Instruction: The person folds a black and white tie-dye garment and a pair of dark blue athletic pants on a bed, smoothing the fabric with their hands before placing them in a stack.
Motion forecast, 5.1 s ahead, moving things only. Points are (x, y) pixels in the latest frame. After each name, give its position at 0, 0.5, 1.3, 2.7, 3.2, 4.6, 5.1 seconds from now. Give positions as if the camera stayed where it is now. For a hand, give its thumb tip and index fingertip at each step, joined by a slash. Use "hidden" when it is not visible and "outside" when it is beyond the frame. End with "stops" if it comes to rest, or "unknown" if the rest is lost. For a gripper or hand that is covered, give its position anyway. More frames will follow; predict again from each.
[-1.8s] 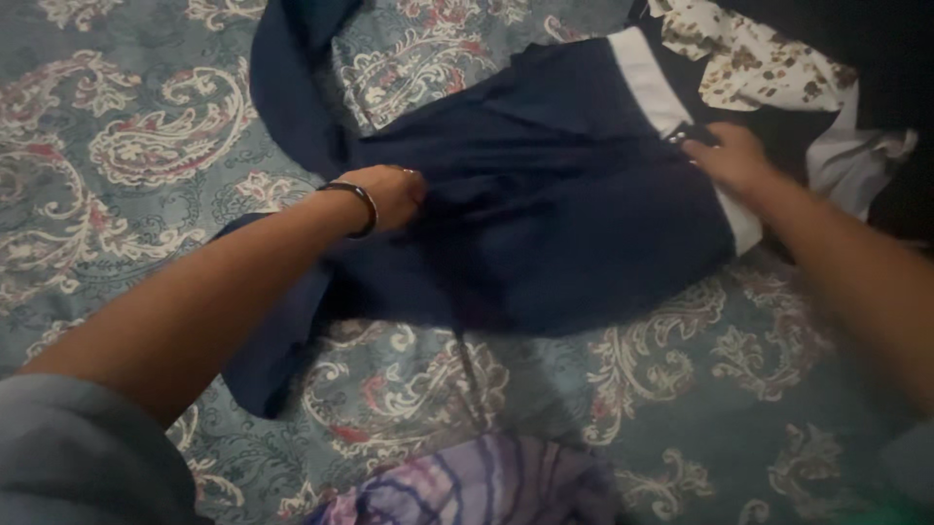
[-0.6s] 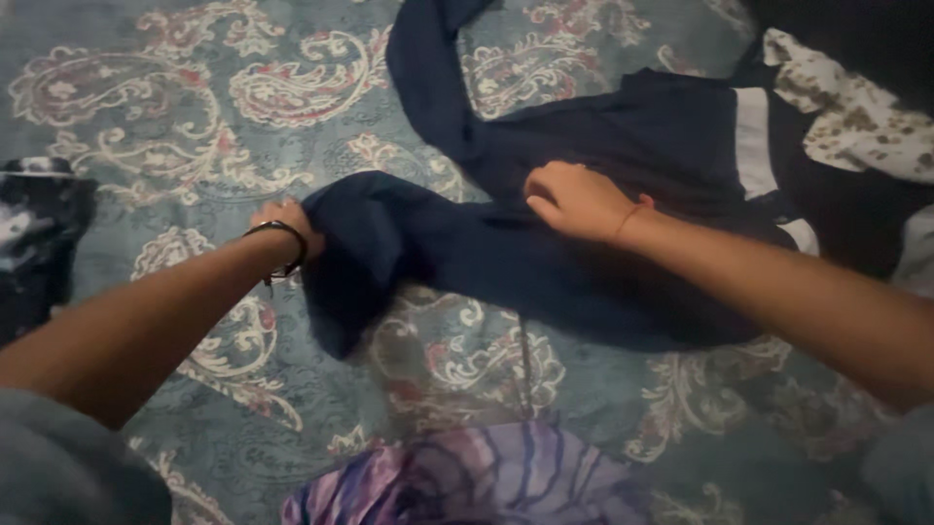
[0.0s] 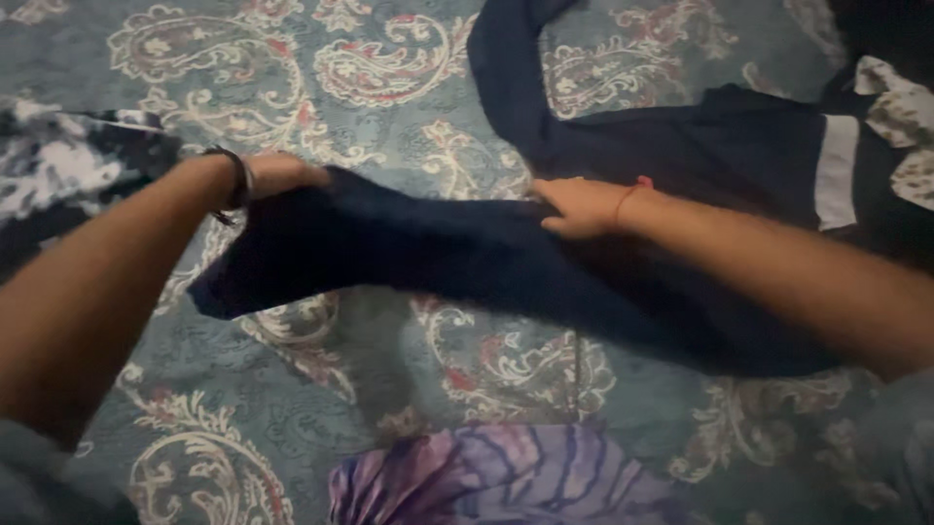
dark blue athletic pants with white waistband: (598, 248) (589, 247) (590, 244) (574, 228) (557, 208) (573, 217) (547, 217)
left hand: (330, 185)/(324, 197) (275, 203)/(242, 190) (265, 190)/(236, 181) (476, 102)/(477, 78) (409, 106)/(419, 104) (341, 168)/(348, 153) (283, 92)/(271, 82)
right hand: (549, 226)/(532, 196) (541, 222)/(535, 202) (514, 200)/(515, 196) (514, 92)/(517, 84) (465, 149)/(450, 143) (586, 61)/(585, 57) (568, 53)/(580, 58)

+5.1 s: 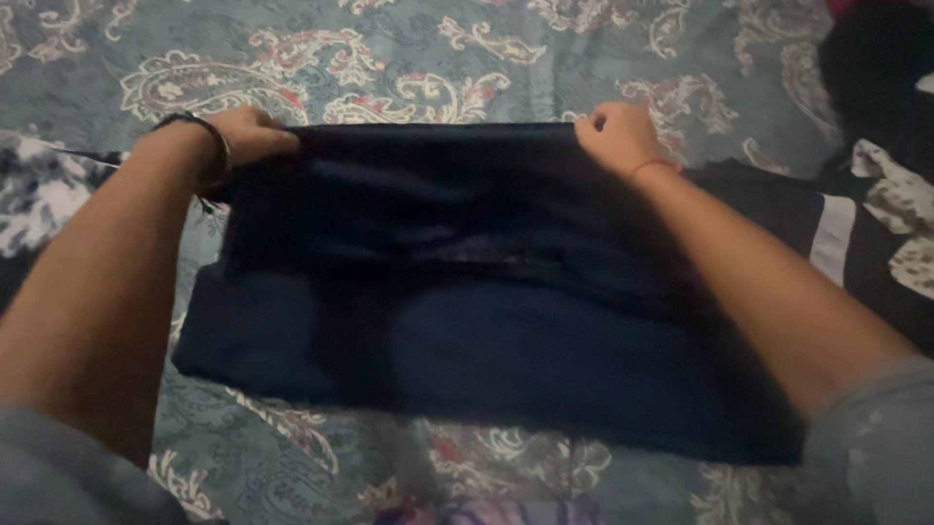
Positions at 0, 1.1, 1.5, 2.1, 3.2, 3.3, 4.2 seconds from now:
dark blue athletic pants with white waistband: (555, 284) (554, 281) (544, 276) (587, 286) (576, 222) (580, 212) (582, 198)
left hand: (293, 150)/(282, 136) (296, 159)/(296, 151) (363, 170)/(366, 147) (570, 251)/(587, 226) (589, 326)/(588, 306) (596, 294)/(594, 285) (579, 131)/(554, 125)
right hand: (581, 122)/(592, 128) (551, 149)/(545, 120) (591, 175)/(583, 132) (805, 310)/(784, 271) (883, 364)/(898, 338) (872, 392)/(895, 342) outside

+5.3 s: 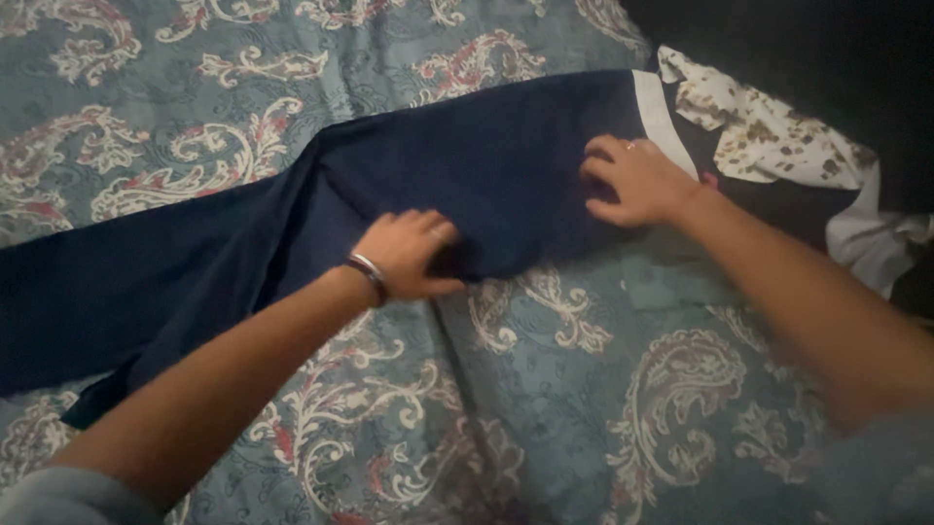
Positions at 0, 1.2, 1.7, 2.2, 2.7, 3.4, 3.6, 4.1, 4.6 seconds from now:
dark blue athletic pants with white waistband: (387, 182) (400, 217) (399, 225) (374, 259) (372, 294) (370, 292) (365, 290) (362, 295) (344, 301)
left hand: (450, 285)/(450, 236) (523, 282)/(521, 269) (443, 310)/(438, 281) (233, 363)/(217, 288) (73, 296)/(70, 277) (20, 318)/outside (3, 313)/outside (14, 324)/outside outside
right hand: (595, 209)/(585, 172) (691, 230)/(653, 201) (647, 246)/(628, 221) (461, 258)/(431, 233) (370, 268)/(349, 254) (293, 261)/(270, 249) (276, 260)/(256, 249) (261, 257)/(239, 248) (228, 231)/(238, 217)

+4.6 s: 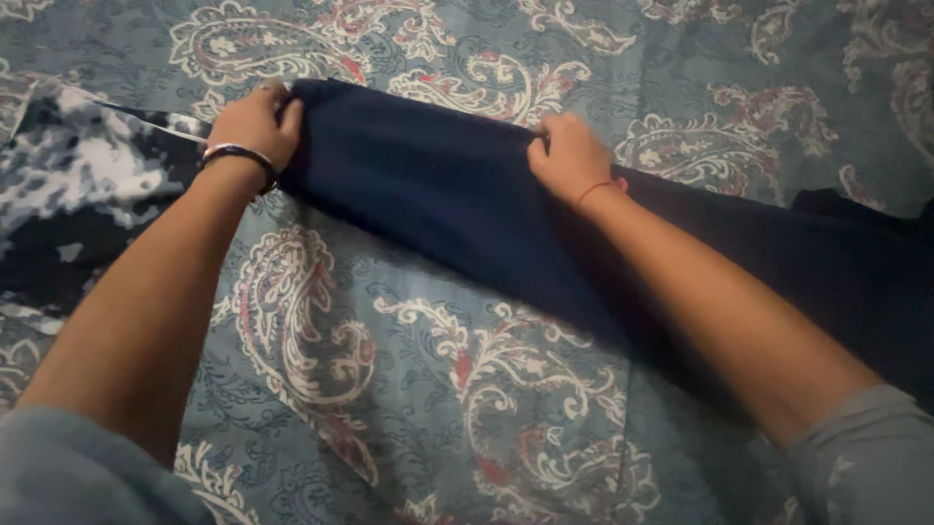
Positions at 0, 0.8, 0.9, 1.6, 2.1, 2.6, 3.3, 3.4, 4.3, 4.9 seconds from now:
dark blue athletic pants with white waistband: (591, 255) (597, 250) (595, 249) (594, 233) (619, 227) (713, 267) (720, 275) (718, 274) (739, 267) (825, 292)
left hand: (296, 107)/(283, 96) (320, 82)/(304, 70) (320, 73)/(300, 63) (330, 128)/(283, 121) (368, 113)/(342, 89) (570, 217)/(543, 185) (471, 186)/(441, 154) (466, 176)/(431, 164) (540, 141)/(520, 126) (766, 234)/(759, 188)
right hand: (533, 146)/(541, 138) (505, 134)/(514, 132) (509, 128)/(516, 123) (431, 185)/(462, 129) (450, 171)/(462, 127) (600, 179)/(553, 194) (606, 210)/(631, 163) (591, 211)/(613, 166) (606, 197)/(626, 158) (790, 233)/(729, 235)

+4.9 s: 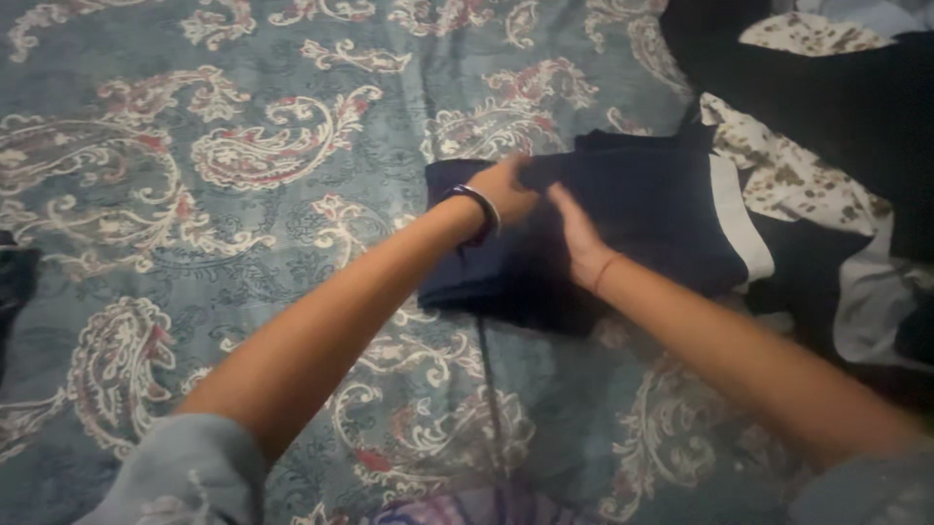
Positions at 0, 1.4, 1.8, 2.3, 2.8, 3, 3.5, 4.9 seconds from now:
dark blue athletic pants with white waistband: (598, 226) (509, 212) (509, 234) (510, 236) (512, 234) (516, 231) (482, 240) (397, 238)
left hand: (535, 194)/(523, 159) (352, 227)/(323, 192) (475, 255)/(469, 195) (485, 259)/(468, 197) (483, 260)/(468, 197) (481, 258)/(469, 195) (476, 193)/(476, 197) (334, 236)/(313, 242)
right hand: (555, 188)/(524, 204) (475, 257)/(466, 205) (536, 252)/(533, 207) (626, 231)/(633, 187) (635, 223)/(680, 174) (636, 215)/(627, 206) (557, 182)/(545, 186) (471, 257)/(484, 198)

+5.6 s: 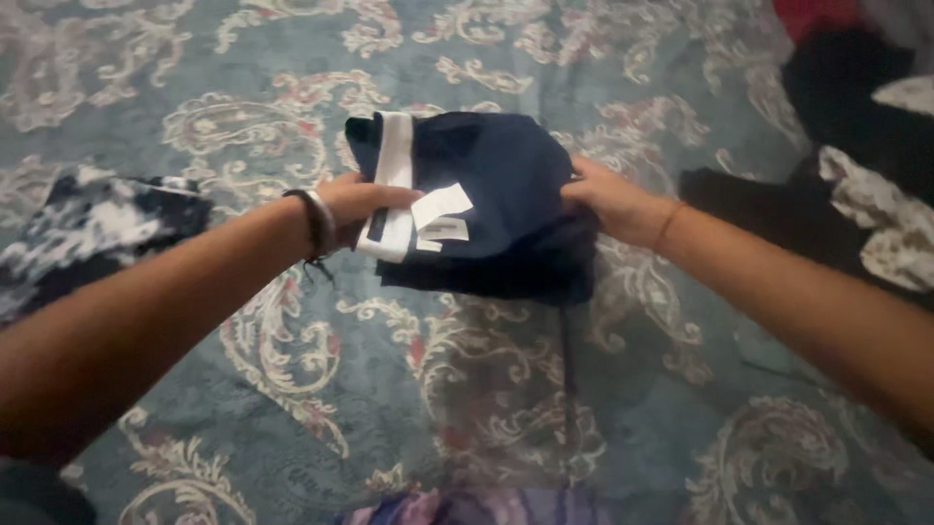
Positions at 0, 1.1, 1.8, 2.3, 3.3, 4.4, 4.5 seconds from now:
dark blue athletic pants with white waistband: (474, 204) outside outside outside (127, 276) hidden hidden
left hand: (414, 194)/(410, 204) outside outside (76, 294)/outside (574, 198)/(616, 84) (892, 206)/outside (896, 209)/outside
right hand: (561, 200)/(536, 173) (91, 140)/(20, 115) (136, 254)/(82, 237) (164, 260)/(91, 231) (612, 185)/(604, 101) outside outside

